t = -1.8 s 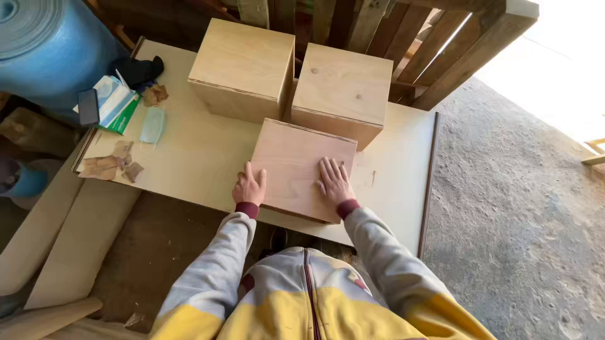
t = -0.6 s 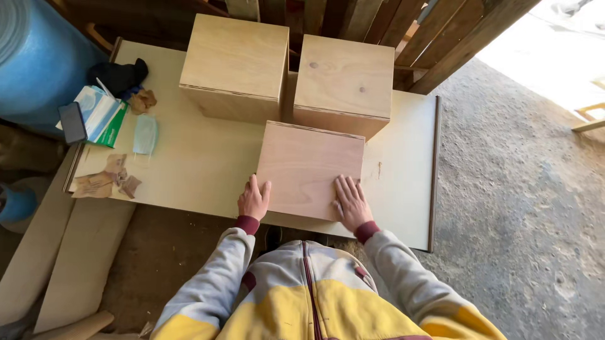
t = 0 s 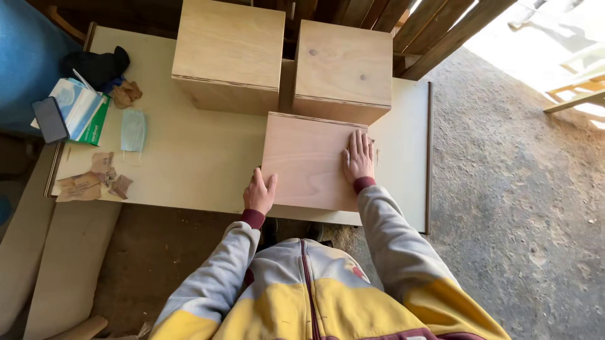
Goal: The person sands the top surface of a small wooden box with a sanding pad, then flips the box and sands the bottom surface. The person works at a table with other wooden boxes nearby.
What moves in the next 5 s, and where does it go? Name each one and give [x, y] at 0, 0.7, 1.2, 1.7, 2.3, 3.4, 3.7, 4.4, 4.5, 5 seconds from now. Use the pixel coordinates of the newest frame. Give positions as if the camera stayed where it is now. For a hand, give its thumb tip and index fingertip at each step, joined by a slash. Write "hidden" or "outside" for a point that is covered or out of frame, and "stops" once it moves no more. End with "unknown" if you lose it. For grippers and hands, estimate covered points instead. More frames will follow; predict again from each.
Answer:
small pinkish plywood box: [314, 162] [309, 163] [330, 168] [327, 165] [300, 154] [318, 154] [321, 154] stops
small sanding pad: [362, 146] [365, 184] hidden hidden [349, 167] [361, 172] [363, 173] [362, 134] [362, 139] [359, 164]
left hand: [273, 174]/[260, 169] [281, 151]/[264, 142] [298, 153]/[285, 151] [288, 163]/[282, 158] [275, 150]/[266, 135] [285, 151]/[275, 126] [288, 151]/[280, 128] [294, 154]/[285, 129] [295, 155]/[286, 130] [294, 166]/[284, 141]
right hand: [344, 150]/[352, 131] [360, 173]/[357, 167] [378, 171]/[372, 175] [382, 168]/[381, 158] [342, 169]/[352, 152] [360, 166]/[362, 155] [348, 183]/[352, 160] [346, 143]/[355, 121] [343, 157]/[352, 136] [340, 177]/[348, 155]

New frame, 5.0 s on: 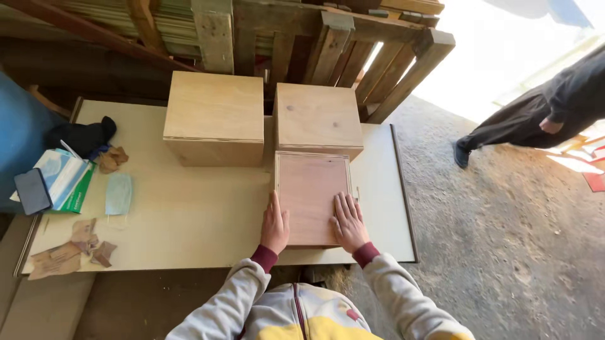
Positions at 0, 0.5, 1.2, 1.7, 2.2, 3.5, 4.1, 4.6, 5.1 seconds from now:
small sanding pad: [346, 203] [336, 203] [321, 202] [321, 208] [318, 215] [285, 158] [282, 217] [281, 166] [283, 185]
left hand: [287, 212]/[275, 190] [284, 209]/[274, 189] [319, 221]/[318, 188] [345, 242]/[328, 213] [334, 243]/[333, 214] [298, 164]/[290, 141] [289, 234]/[293, 205] [290, 179]/[288, 153] [287, 200]/[292, 174]
right hand: [330, 217]/[335, 196] [327, 184]/[330, 163] [323, 224]/[313, 189] [330, 169]/[340, 150] [331, 168]/[341, 148] [329, 168]/[341, 148] [328, 169]/[344, 148] [327, 169]/[344, 147] [332, 165]/[344, 147]

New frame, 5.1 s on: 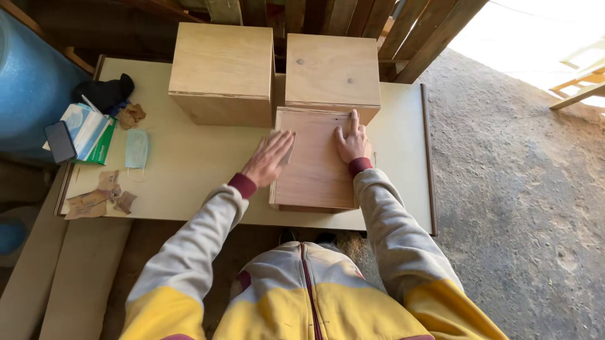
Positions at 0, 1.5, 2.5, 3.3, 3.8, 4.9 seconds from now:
small sanding pad: [284, 147] [284, 143] [282, 136] [278, 195] [286, 142] [283, 187]
left hand: [288, 163]/[293, 136] [294, 148]/[296, 129] [293, 142]/[294, 120] [287, 212]/[291, 186] [292, 148]/[296, 126] [292, 194]/[296, 170]
right hand: [338, 128]/[354, 109] [345, 121]/[355, 124] stops

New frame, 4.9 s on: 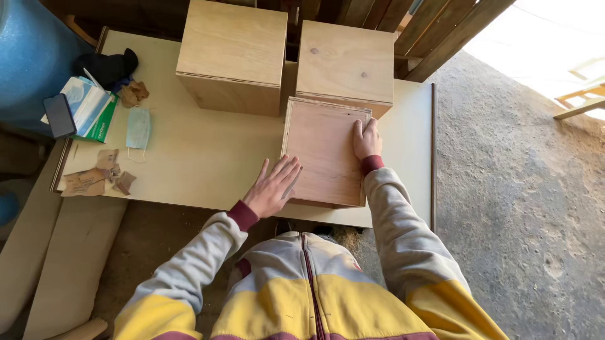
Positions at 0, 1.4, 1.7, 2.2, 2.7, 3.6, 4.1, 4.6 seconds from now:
small sanding pad: [286, 181] [281, 189] [292, 155] [287, 183] [293, 183] [306, 137] [294, 160] [302, 99]
left hand: [295, 190]/[301, 165] [289, 198]/[296, 174] [301, 160]/[305, 138] [297, 191]/[301, 166] [302, 193]/[308, 168] [316, 146]/[318, 121] [304, 170]/[306, 145] [315, 106]/[313, 83]

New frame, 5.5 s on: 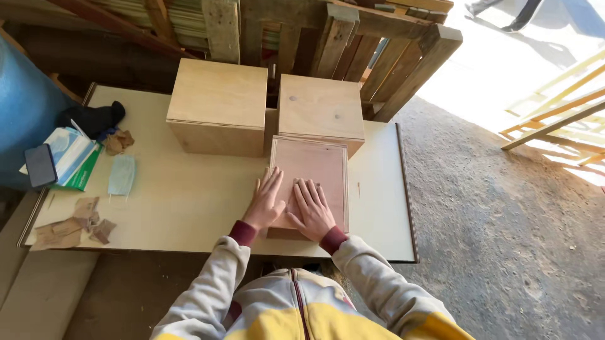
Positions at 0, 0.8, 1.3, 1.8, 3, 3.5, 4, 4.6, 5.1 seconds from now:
small sanding pad: [306, 189] [327, 170] [321, 172] [329, 184] [327, 205] [323, 151] hidden hidden hidden
left hand: [283, 204]/[282, 172] [297, 191]/[293, 168] stops
right hand: [287, 214]/[293, 184] [315, 176]/[318, 157] [306, 186]/[309, 164] [313, 198]/[317, 176] [314, 225]/[313, 201] [307, 161]/[311, 141] [301, 213]/[298, 190] [304, 198]/[306, 175] [311, 160]/[312, 139]

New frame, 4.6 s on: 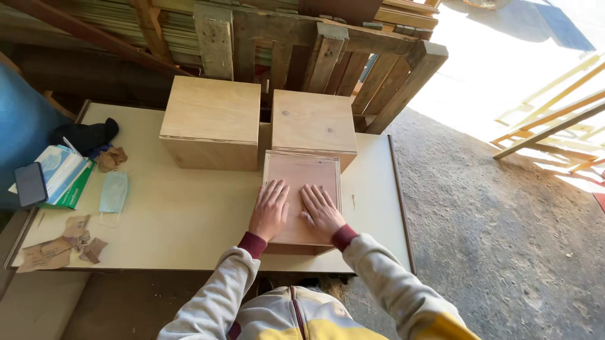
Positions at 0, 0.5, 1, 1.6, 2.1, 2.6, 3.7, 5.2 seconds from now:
small sanding pad: hidden hidden [326, 221] [326, 204] [326, 190] [330, 200] [334, 220] hidden
right hand: [298, 212]/[300, 189] [306, 174]/[306, 154] [313, 241]/[313, 217] [310, 174]/[315, 155] [310, 203]/[313, 182] [314, 213]/[319, 192] [318, 234]/[325, 212] [311, 231]/[311, 207]

